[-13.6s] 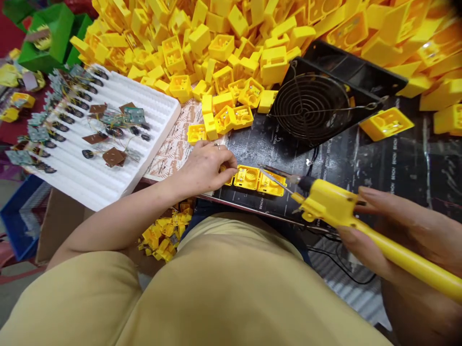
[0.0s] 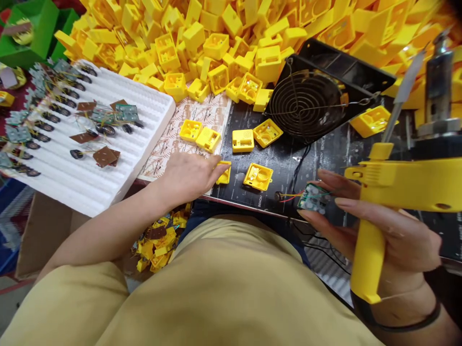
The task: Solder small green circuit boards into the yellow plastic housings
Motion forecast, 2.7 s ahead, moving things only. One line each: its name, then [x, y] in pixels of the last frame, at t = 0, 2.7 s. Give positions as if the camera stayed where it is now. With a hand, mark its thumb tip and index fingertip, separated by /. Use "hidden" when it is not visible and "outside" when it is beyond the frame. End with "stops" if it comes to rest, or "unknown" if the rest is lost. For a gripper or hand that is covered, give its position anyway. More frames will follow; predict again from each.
yellow soldering gun: [393, 187] [287, 209]
left hand: [222, 165]/[213, 161] [222, 168]/[222, 170]
right hand: [305, 212]/[322, 199] [289, 225]/[297, 200]

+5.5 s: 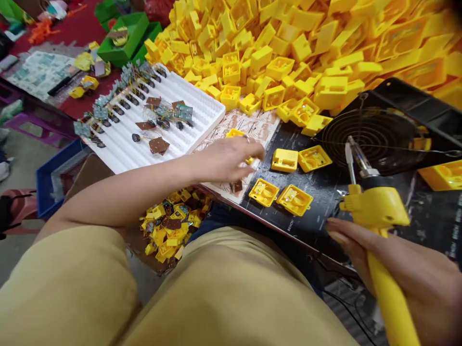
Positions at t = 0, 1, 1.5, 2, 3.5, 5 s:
yellow soldering gun: [375, 213] [358, 201] [451, 235] [335, 202] [307, 167] hidden
small green circuit board: [183, 112] [183, 112] [183, 112] [183, 112] [249, 182] hidden
yellow plastic housing: [295, 200] [307, 202] [357, 221] [299, 208] hidden [300, 205]
yellow plastic housing: [263, 192] [263, 192] [306, 201] [279, 197] [274, 187] [274, 187]
yellow plastic housing: hidden [253, 162] hidden hidden [253, 182] [253, 182]
left hand: [251, 169]/[259, 162] [255, 148]/[255, 149] [304, 205]/[317, 206] [268, 205]/[292, 196] [255, 166]/[258, 153] [261, 181]/[257, 185]
right hand: [342, 234]/[335, 219] [307, 215]/[316, 205] [345, 233]/[381, 219] [307, 221]/[304, 209] [271, 194]/[277, 177] unknown

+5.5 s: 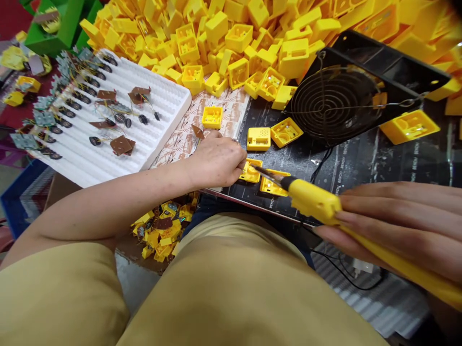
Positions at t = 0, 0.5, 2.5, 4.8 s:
yellow soldering gun: [319, 204] [328, 196] [311, 168] [330, 211]
left hand: [237, 166]/[233, 172] [235, 159]/[236, 164] [139, 96]/[142, 97] [245, 166]/[246, 168]
right hand: [315, 226]/[325, 222] [319, 213]/[338, 182] [278, 193]/[280, 184] [337, 232]/[335, 230]

